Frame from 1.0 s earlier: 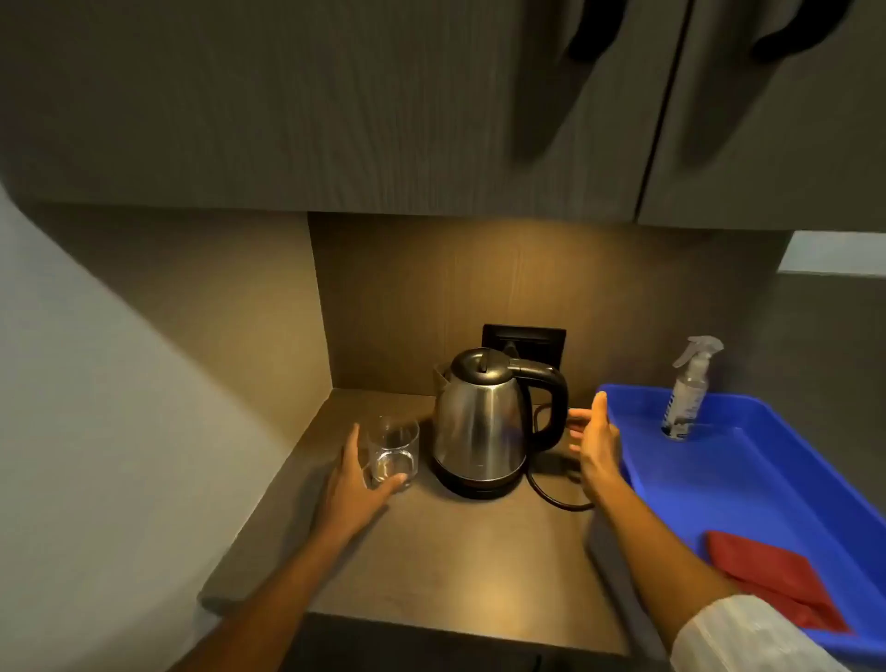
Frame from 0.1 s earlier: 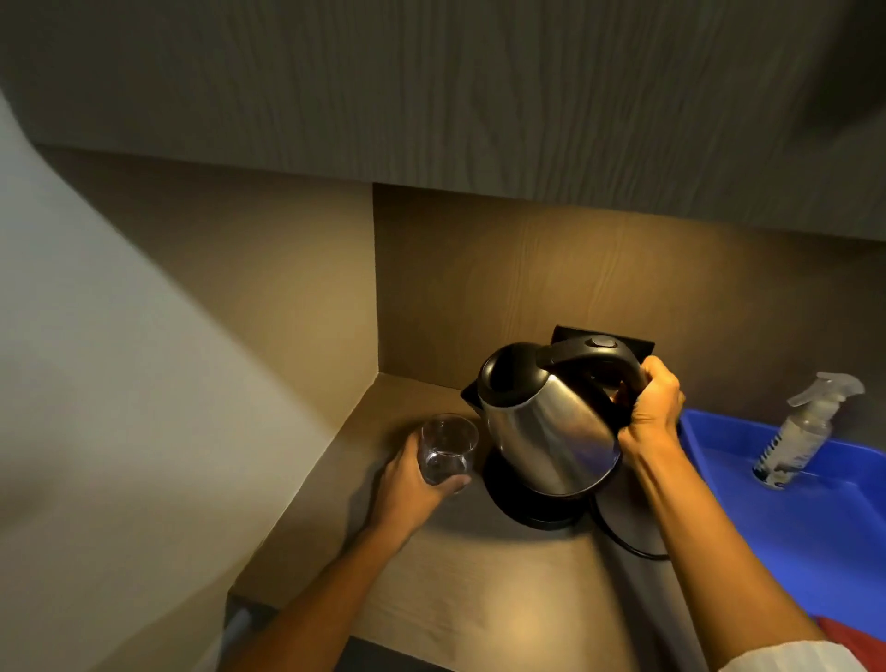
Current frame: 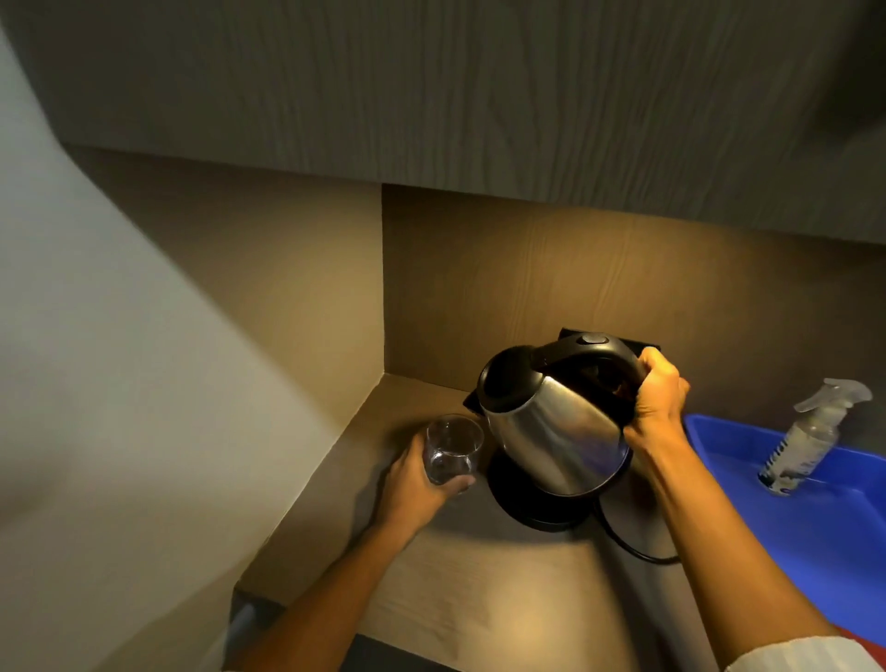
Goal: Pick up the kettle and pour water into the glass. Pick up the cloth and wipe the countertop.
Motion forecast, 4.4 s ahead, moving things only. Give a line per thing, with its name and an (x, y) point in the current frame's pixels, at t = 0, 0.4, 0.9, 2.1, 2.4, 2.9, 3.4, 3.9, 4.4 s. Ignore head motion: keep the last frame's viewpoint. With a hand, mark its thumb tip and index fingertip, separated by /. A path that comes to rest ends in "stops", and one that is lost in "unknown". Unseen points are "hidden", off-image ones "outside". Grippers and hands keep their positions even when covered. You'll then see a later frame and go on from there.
stainless steel electric kettle: (554, 423) (560, 417) (554, 409) (563, 419) (562, 439) (555, 446) stops
folded red cloth: (867, 646) (867, 646) (867, 646) (867, 646) (867, 646) (867, 646) (867, 646) (867, 646) (849, 611)
left hand: (478, 480)/(437, 432) (477, 478)/(434, 426) (475, 477)/(436, 430) (480, 480)/(434, 427) (476, 481)/(432, 427) (478, 479)/(430, 422) (568, 519)/(561, 501) outside outside/(849, 557)
right hand: (635, 360)/(635, 376) (619, 327)/(614, 363) (597, 311)/(608, 348) (653, 384)/(662, 398) (666, 422)/(660, 430) (662, 436)/(642, 433) (727, 477)/(722, 468) outside outside

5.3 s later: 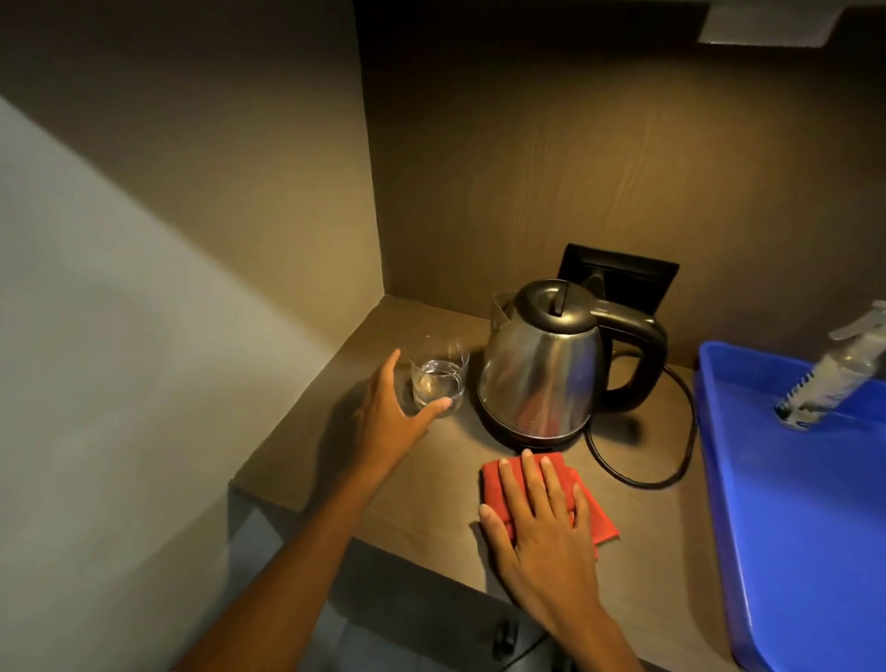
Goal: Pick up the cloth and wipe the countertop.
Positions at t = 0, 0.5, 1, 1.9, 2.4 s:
clear drinking glass: (439, 374) (419, 344) (357, 343) (430, 370) (432, 371)
folded red cloth: (544, 503) (456, 465) (433, 395) (522, 502) (510, 511)
left hand: (452, 402)/(397, 350) (447, 363)/(404, 328) (388, 360)/(339, 319) (460, 392)/(410, 348) (453, 425)/(443, 398)
right hand: (487, 507)/(507, 457) (397, 460)/(414, 419) (379, 393)/(395, 358) (463, 507)/(490, 455) (492, 483)/(514, 474)

